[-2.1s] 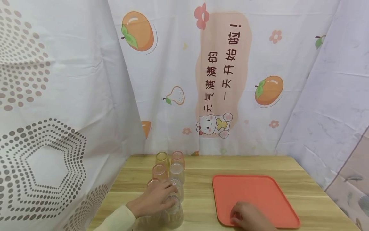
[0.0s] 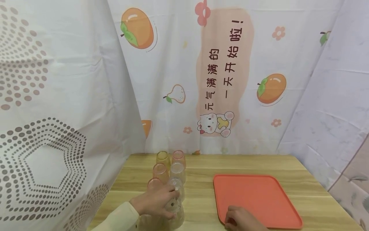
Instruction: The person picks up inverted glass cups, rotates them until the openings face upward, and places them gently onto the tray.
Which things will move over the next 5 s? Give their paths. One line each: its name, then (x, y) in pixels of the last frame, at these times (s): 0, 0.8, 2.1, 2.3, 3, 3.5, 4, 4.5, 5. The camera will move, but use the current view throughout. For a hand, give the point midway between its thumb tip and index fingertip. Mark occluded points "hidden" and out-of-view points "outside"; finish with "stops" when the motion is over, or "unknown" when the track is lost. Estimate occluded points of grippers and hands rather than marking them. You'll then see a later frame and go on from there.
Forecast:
clear glass cup: (174, 213) (177, 213) (189, 208) (191, 207) (198, 205) (202, 202) (205, 199) (207, 198) (209, 199)
left hand: (175, 211) (178, 208) (190, 205) (192, 204) (198, 202) (202, 199) (204, 196) (205, 197) (205, 199)
right hand: (225, 230) (226, 230) outside outside (226, 230) (224, 225) (221, 214) (222, 208) (223, 203)

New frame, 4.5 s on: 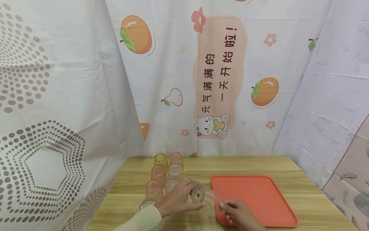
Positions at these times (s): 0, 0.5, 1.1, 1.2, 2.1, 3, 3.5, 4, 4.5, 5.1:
clear glass cup: (204, 198) (206, 199) (213, 194) (215, 193) (228, 185) (243, 182) (250, 179) (257, 179) (262, 178) (267, 177)
left hand: (202, 197) (202, 199) (200, 205) (198, 208) (208, 218) (214, 221) stops
right hand: (218, 208) (219, 203) (224, 196) (225, 196) (237, 188) (252, 184) (260, 181) (267, 182) (271, 182) (274, 182)

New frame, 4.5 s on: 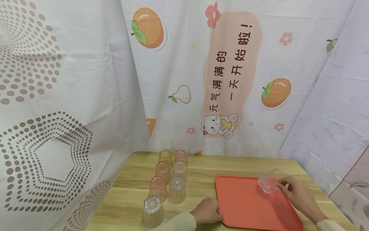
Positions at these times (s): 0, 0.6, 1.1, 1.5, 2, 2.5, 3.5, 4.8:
right hand: (278, 187) (282, 186) (280, 185) (277, 184) (276, 185) (276, 184) (265, 195) (248, 216)

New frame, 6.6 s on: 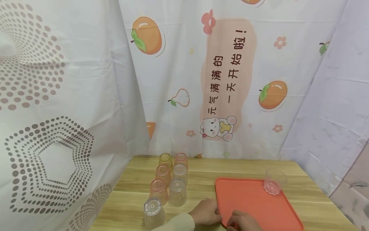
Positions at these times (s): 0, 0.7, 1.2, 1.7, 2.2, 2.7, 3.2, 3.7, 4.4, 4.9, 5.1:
left hand: (216, 223) (204, 212) (192, 204) (181, 202) (168, 205) (160, 213) (155, 214) (154, 216) (153, 218) (155, 217) (156, 215)

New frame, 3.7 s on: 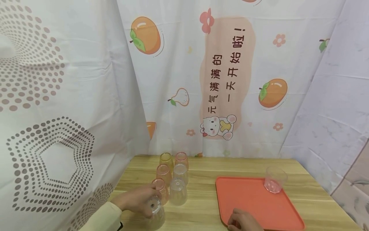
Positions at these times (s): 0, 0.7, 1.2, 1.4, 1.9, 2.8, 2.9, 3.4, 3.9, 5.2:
clear glass cup: (155, 214) (155, 216) (158, 215) (159, 215) (164, 214) (172, 212) (173, 212) (178, 212) (185, 210) (198, 204)
left hand: (154, 214) (154, 216) (155, 215) (156, 214) (162, 213) (171, 209) (172, 209) (178, 207) (184, 207) (197, 201)
right hand: outside outside outside outside outside outside outside outside outside (222, 218)

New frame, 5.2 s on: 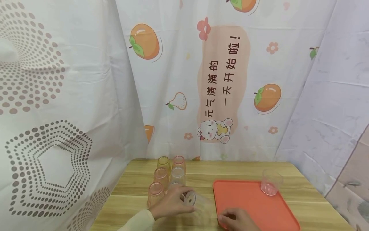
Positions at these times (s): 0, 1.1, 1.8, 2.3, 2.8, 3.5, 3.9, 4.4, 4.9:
clear glass cup: (197, 205) (202, 204) (209, 201) (216, 197) (223, 195) (231, 193) (237, 195) (247, 196) (258, 196)
left hand: (195, 204) (199, 206) (199, 206) (201, 218) (207, 224) (214, 226) stops
right hand: (219, 221) (216, 213) (220, 205) (225, 202) (231, 199) (240, 198) (246, 199) (255, 200) (266, 200)

